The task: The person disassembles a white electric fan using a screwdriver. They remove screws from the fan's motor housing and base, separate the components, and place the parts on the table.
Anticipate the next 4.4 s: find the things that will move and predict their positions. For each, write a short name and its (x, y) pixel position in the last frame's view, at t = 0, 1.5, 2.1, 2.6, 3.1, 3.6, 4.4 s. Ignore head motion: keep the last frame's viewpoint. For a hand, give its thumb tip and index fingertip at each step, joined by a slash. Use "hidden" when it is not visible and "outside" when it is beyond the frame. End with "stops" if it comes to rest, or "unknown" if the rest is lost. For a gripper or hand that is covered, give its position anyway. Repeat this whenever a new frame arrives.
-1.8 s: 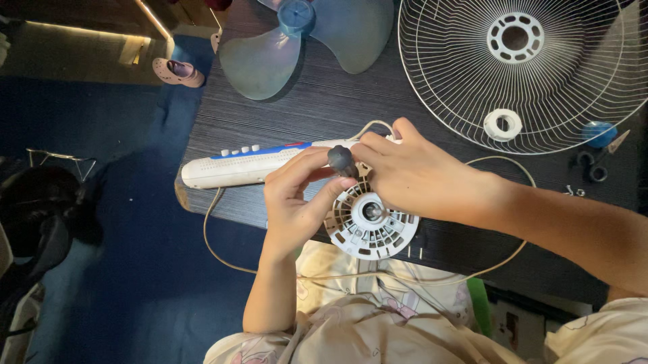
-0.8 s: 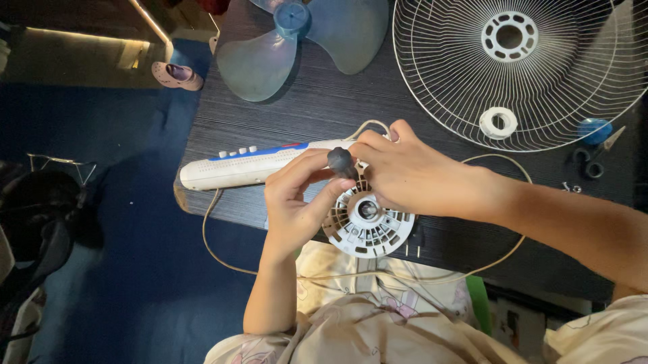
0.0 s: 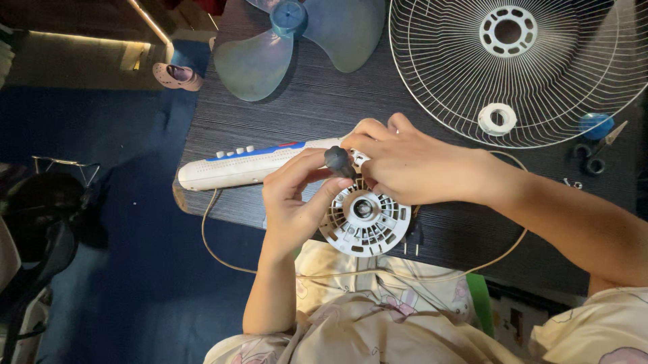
white fan body with motor housing and control column: (344, 187) (346, 188) (348, 165) (348, 165) (348, 165) (348, 162) (351, 167)
black-handled screwdriver: (341, 164) (341, 165) (335, 170) (330, 163) (328, 164) (329, 171) (337, 178)
left hand: (350, 182)/(345, 156) (350, 183)/(345, 158) (343, 184)/(336, 164) (338, 174)/(327, 150) (337, 174)/(325, 149) (337, 180)/(330, 158) (341, 188)/(337, 169)
right hand: (376, 192)/(372, 186) (377, 201)/(369, 188) (509, 146)/(508, 138) (577, 176)/(576, 174) (576, 178)/(576, 175) (416, 236)/(430, 201) (360, 212)/(373, 194)

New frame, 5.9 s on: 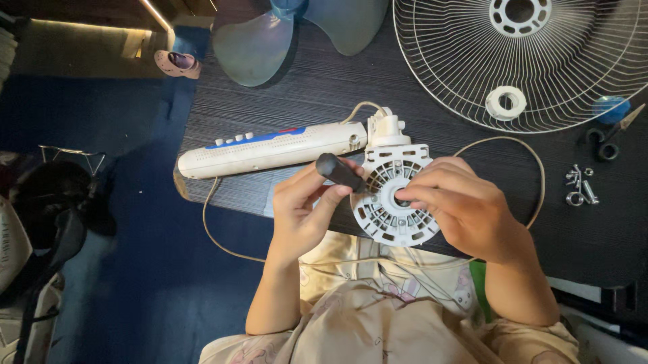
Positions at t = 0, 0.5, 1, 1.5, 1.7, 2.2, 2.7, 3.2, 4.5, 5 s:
black-handled screwdriver: (344, 175) (379, 190) (402, 189) (395, 196) (393, 195) (392, 192) (397, 199) (393, 196) stops
left hand: (348, 187)/(352, 168) (373, 202)/(381, 183) (390, 202)/(393, 175) (392, 210)/(389, 182) (386, 208)/(392, 181) (396, 206)/(389, 180) (385, 212)/(390, 184) stops
right hand: (420, 199)/(405, 194) (405, 228)/(407, 177) (402, 197)/(400, 170) (390, 207)/(393, 182) (402, 204)/(399, 187) (397, 206)/(397, 186) (396, 211)/(398, 187) (412, 200)/(401, 187) (394, 201)/(400, 178) (390, 205)/(398, 179)

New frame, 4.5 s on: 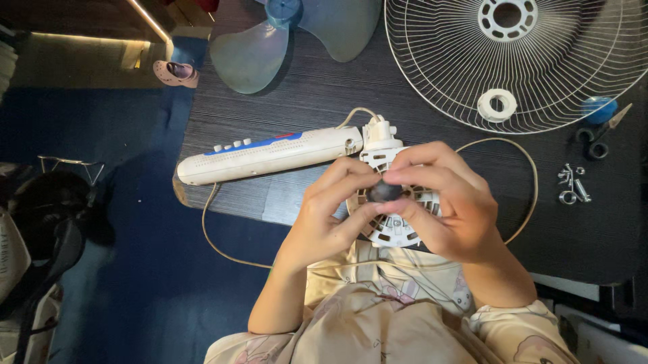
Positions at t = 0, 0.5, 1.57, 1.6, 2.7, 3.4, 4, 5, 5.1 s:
black-handled screwdriver: (384, 192) (386, 193) (403, 184) (404, 184) (550, 118) (544, 105) (543, 114) (545, 118) (545, 120)
left hand: (377, 208)/(381, 179) (378, 207)/(381, 181) (361, 209)/(370, 187) (360, 206)/(369, 191) (373, 208)/(367, 205) (365, 213)/(358, 202) (361, 206)/(360, 196) (366, 209)/(366, 198) (369, 207)/(367, 197)
right hand: (386, 201)/(390, 178) (382, 205)/(388, 179) (416, 192)/(432, 167) (418, 191)/(435, 166) (565, 148)/(583, 126) (571, 142)/(586, 119) (574, 145)/(589, 123) (577, 149)/(587, 127) (576, 150)/(586, 129)

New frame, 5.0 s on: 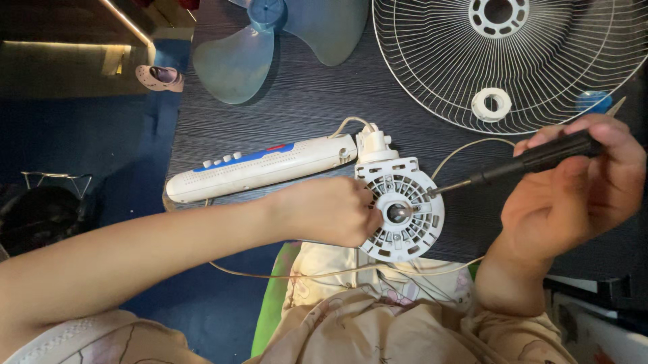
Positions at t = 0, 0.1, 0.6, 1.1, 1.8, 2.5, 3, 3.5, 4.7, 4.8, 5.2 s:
black-handled screwdriver: (517, 165) (517, 167) (517, 167) (519, 168) (477, 185) (452, 175) stops
black-handled scissors: (615, 108) (615, 108) (615, 108) (615, 108) (615, 108) (600, 121) (598, 120) (595, 130) (418, 245) (412, 245) (434, 234)
left hand: (354, 222)/(354, 211) (357, 220)/(355, 209) (360, 218)/(360, 209) (357, 217)/(353, 209) (358, 219)/(350, 212) (354, 214)/(351, 206) (352, 215)/(345, 209) (347, 211)/(347, 191) (340, 197)/(344, 194) (343, 199)/(344, 193) (355, 223)/(350, 207)
right hand: (563, 162)/(573, 139) (562, 164)/(572, 141) (561, 166)/(570, 141) (561, 164)/(567, 140) (485, 146)/(490, 137) (579, 127)/(605, 131) (577, 131)/(595, 134) (579, 137)/(605, 133) (505, 218)/(491, 200) (507, 221)/(506, 182) (475, 215)/(465, 205)

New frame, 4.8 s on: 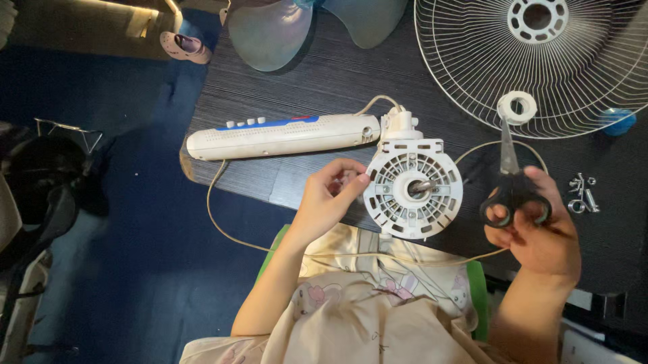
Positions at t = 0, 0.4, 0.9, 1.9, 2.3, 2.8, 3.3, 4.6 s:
black-handled scissors: (511, 180) (513, 181) (518, 182) (550, 180) (546, 180) (543, 181) (623, 170) (618, 150)
left hand: (364, 180)/(365, 175) (379, 202)/(377, 185) (386, 207)/(378, 193) (386, 199)/(380, 191) (383, 205)/(381, 189) (382, 204)/(380, 185) (383, 202)/(382, 184) (374, 200)/(368, 192)
right hand: (527, 219)/(531, 180) (490, 213)/(482, 202) (505, 200)/(505, 213) (520, 194)/(537, 217) (516, 193)/(531, 218) (514, 194)/(531, 221) (611, 176)/(627, 176) (611, 168)/(623, 164)

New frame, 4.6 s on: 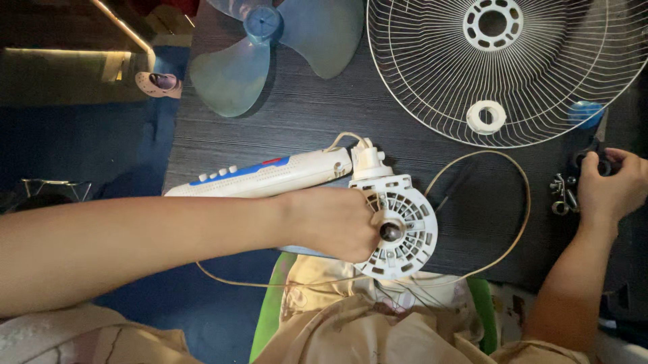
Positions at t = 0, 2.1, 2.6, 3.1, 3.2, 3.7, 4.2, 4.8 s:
white fan body with motor housing and control column: (346, 171) (346, 171) (346, 171) (343, 166) (343, 165) (320, 166) (327, 173) (327, 177)
black-handled scissors: (597, 149) hidden hidden (582, 148) stops
left hand: (351, 239)/(345, 231) (365, 228)/(371, 215) (362, 218)/(367, 204) (353, 264)/(334, 177) (362, 275)/(326, 163) (408, 234)/(319, 193) (415, 225)/(348, 206) (423, 235)/(349, 215)

